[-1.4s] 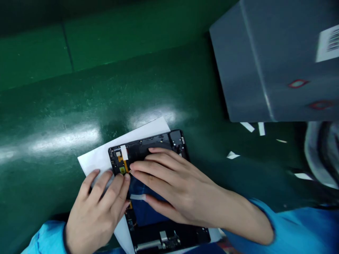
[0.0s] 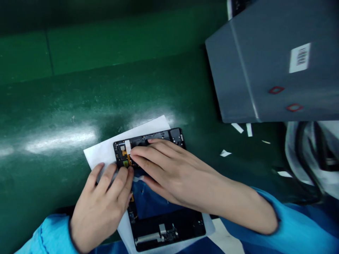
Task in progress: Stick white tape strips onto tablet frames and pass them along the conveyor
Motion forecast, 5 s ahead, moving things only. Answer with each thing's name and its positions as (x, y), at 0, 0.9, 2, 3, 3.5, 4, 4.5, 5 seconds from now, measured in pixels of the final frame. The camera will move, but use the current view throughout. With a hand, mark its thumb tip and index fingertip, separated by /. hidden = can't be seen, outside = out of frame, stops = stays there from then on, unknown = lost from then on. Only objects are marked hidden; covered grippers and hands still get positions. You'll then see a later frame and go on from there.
white tape strip: (138, 179) (145, 188) (144, 191) (131, 164) (132, 163) (134, 162) (133, 155) (133, 155)
left hand: (131, 190)/(132, 170) (130, 192)/(134, 171) (130, 192)/(134, 172) (131, 190)/(135, 169) (132, 189)/(134, 169) (132, 187)/(131, 164) (126, 183)/(133, 158) (126, 183)/(129, 160)
right hand: (144, 172)/(131, 158) (152, 183)/(138, 173) (149, 183)/(140, 175) (142, 164)/(136, 166) (146, 163)/(137, 163) (153, 164)/(135, 160) (296, 134)/outside outside

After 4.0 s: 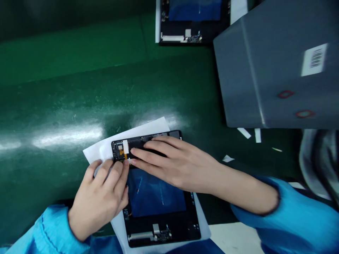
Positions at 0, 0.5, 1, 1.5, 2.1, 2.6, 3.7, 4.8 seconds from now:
white tape strip: hidden outside outside (190, 169) (205, 179) (211, 181) (204, 170) (202, 172)
left hand: (127, 184)/(128, 163) (122, 180)/(129, 157) (122, 180)/(125, 159) (166, 161)/(160, 156) (184, 155)/(174, 150) (176, 151)/(175, 151) (178, 152)/(176, 153) (177, 149)/(173, 151)
right hand: (148, 164)/(132, 159) (304, 141)/outside outside (190, 164)/(186, 153) (207, 174)/(194, 165) (213, 176)/(199, 166) (207, 167)/(194, 162) (204, 167)/(191, 164)

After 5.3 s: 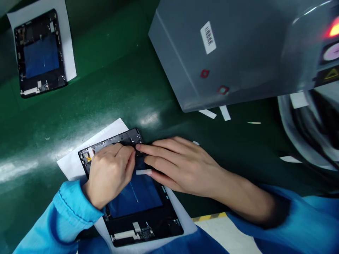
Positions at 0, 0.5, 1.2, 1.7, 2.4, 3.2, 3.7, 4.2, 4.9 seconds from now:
white tape strip: (144, 172) (143, 172) (144, 174) (141, 176) (143, 172) (148, 176) (140, 185) (140, 180) (138, 183)
left hand: (132, 152)/(132, 156) (131, 160)/(136, 152) (131, 168)/(139, 156) (134, 167)/(136, 153) (135, 168)/(136, 154) (133, 167)/(135, 154) (130, 166)/(136, 151) stops
right hand: (148, 167)/(144, 161) (147, 168)/(146, 166) (147, 169)/(144, 166) (147, 171)/(145, 166) (145, 169)/(144, 165) (150, 174)/(145, 167) (143, 182)/(136, 169) (144, 177)/(139, 166) (142, 180)/(131, 171)

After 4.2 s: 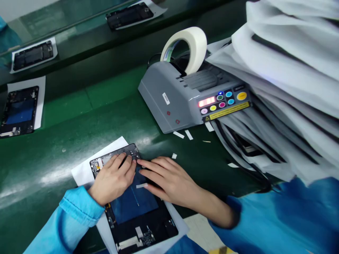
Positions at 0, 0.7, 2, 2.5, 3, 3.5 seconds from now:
black tablet frame on white sheet: (132, 199) (132, 199) (132, 199) (132, 195) (123, 196) (111, 197)
black tablet frame on white sheet: (20, 111) (20, 111) (20, 111) (20, 111) outside (29, 113)
white tape strip: (141, 186) (140, 189) (134, 159) (135, 163) (135, 163) hidden
left hand: (133, 173)/(135, 162) (133, 175)/(133, 163) (134, 172)/(132, 162) (96, 159)/(94, 148) (7, 137)/(0, 134) (33, 139)/(30, 136)
right hand: (144, 181)/(140, 173) (143, 184)/(134, 178) (141, 167)/(134, 163) (152, 190)/(145, 174) unknown

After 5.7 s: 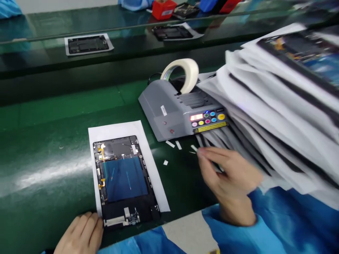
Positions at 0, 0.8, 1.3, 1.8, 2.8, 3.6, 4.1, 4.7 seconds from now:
white tape strip: (194, 148) (123, 188) (93, 158) (93, 159) (96, 158) stops
white tape strip: hidden (195, 142) (195, 142) (195, 142) (195, 142) (203, 135) (160, 160) (108, 190)
right hand: (194, 159)/(191, 158) (134, 188)/(127, 184) (101, 160)/(100, 158) (102, 162)/(99, 159) (106, 167)/(98, 158) (195, 139)/(199, 132) unknown

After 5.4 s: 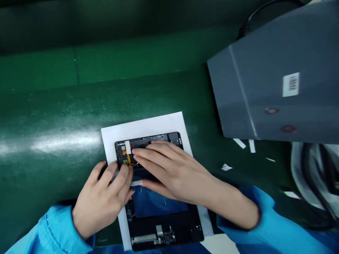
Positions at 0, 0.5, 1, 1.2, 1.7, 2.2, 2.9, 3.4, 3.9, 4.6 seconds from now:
white tape strip: (136, 183) (140, 201) (143, 198) (142, 195) (145, 189) (141, 193) (146, 193) (137, 164) stops
right hand: (141, 179)/(136, 158) (144, 193)/(135, 174) (147, 193)/(139, 169) (147, 192)/(137, 168) (145, 187)/(136, 167) (146, 184)/(134, 162) (151, 189)/(139, 168) (150, 171)/(137, 165) (147, 165)/(139, 162) (147, 170)/(139, 164)

